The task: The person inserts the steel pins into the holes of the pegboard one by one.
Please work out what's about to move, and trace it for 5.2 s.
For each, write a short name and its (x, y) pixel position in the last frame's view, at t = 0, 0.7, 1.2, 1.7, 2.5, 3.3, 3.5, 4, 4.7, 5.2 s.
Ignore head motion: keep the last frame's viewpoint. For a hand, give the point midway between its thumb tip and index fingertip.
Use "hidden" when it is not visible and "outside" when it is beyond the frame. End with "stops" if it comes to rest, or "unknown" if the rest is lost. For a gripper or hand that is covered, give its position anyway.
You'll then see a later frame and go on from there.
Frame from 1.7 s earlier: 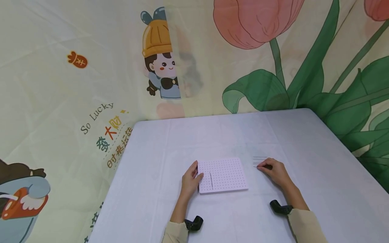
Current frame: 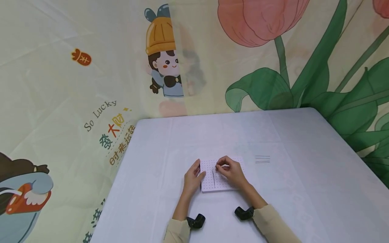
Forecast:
right hand: (217, 166) (211, 170) (211, 172) (212, 172) (235, 162) (261, 160) (262, 161) (264, 164) (267, 165) (269, 166)

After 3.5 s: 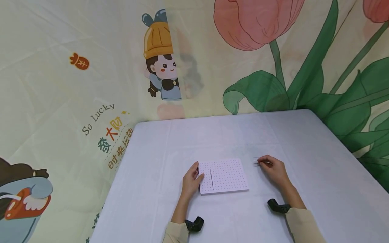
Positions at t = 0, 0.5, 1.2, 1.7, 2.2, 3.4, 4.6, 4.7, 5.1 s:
thin steel pin: (257, 165) (257, 165) (265, 164) (266, 165) (265, 165) (225, 163) (210, 173) stops
right hand: (259, 162) (261, 165) (265, 166) (266, 167) (265, 167) (227, 159) (209, 171) stops

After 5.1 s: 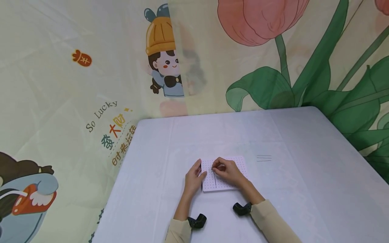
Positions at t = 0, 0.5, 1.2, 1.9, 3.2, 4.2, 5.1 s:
thin steel pin: (264, 161) (264, 161) (263, 160) (263, 160) (260, 158) (218, 164) (213, 168)
right hand: (212, 169) (214, 167) (254, 156) (263, 160) (260, 158) (219, 161) (211, 166)

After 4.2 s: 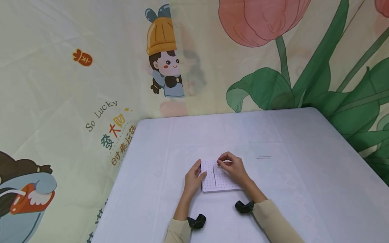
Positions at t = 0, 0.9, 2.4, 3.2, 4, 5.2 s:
thin steel pin: (264, 159) (264, 159) hidden (261, 157) (261, 158) (217, 161)
right hand: (219, 161) (211, 167) (246, 155) (262, 158) (261, 159) (217, 158)

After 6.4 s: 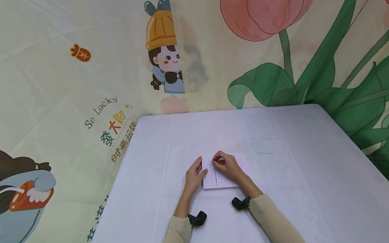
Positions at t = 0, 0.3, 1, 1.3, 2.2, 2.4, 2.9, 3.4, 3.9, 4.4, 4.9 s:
thin steel pin: (265, 153) (265, 153) (265, 153) (265, 153) (264, 153) (264, 153) (263, 154) (259, 151) (231, 153) (220, 154) (215, 155)
right hand: (212, 162) (212, 161) (227, 153) (242, 148) (263, 153) (263, 154) (262, 154) (258, 150) (232, 147) (221, 151) (217, 153)

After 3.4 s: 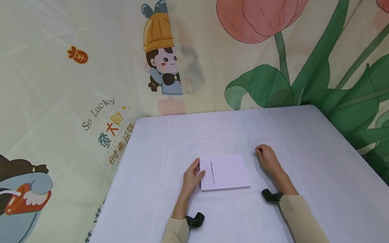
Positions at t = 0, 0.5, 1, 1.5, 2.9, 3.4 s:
thin steel pin: (255, 151) (228, 153) (217, 155) (213, 156) (210, 160) (210, 162)
right hand: (255, 150) (229, 147) (218, 152) (214, 153) (209, 159) (209, 160)

